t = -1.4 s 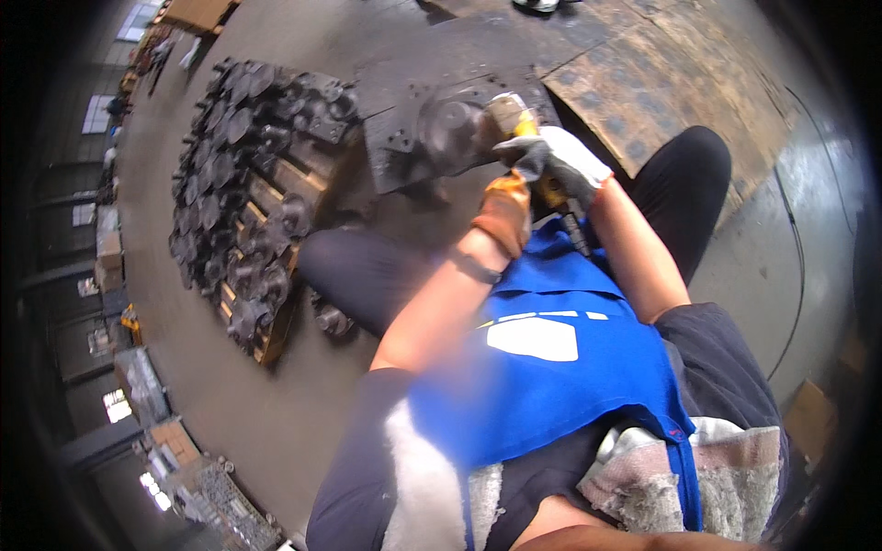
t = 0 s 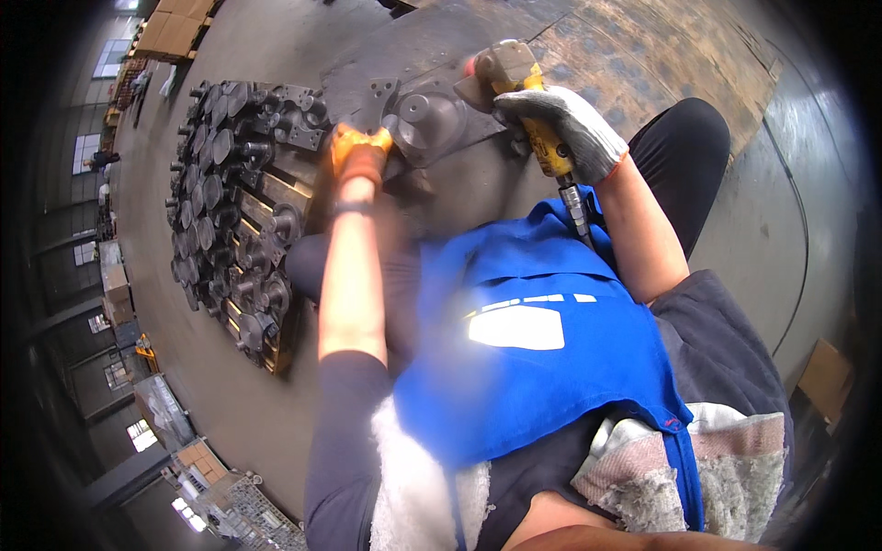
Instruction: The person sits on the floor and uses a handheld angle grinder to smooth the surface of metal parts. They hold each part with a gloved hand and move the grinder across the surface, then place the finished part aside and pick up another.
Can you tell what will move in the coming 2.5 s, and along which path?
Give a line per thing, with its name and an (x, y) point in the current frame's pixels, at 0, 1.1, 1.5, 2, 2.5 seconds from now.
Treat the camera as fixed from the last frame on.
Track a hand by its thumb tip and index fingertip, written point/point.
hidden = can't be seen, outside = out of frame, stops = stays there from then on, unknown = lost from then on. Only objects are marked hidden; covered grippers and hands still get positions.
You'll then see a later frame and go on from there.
yellow angle grinder: (532, 113) (505, 128) (511, 130) stops
left hand: (387, 121)/(343, 124) (492, 137)/(513, 141) (510, 163)/(512, 154) (506, 160)/(514, 151) (527, 152)/(534, 141)
right hand: (512, 100)/(503, 106) (490, 138)/(466, 128) (487, 125)/(474, 134) (485, 128)/(481, 131) (487, 132)/(484, 132)

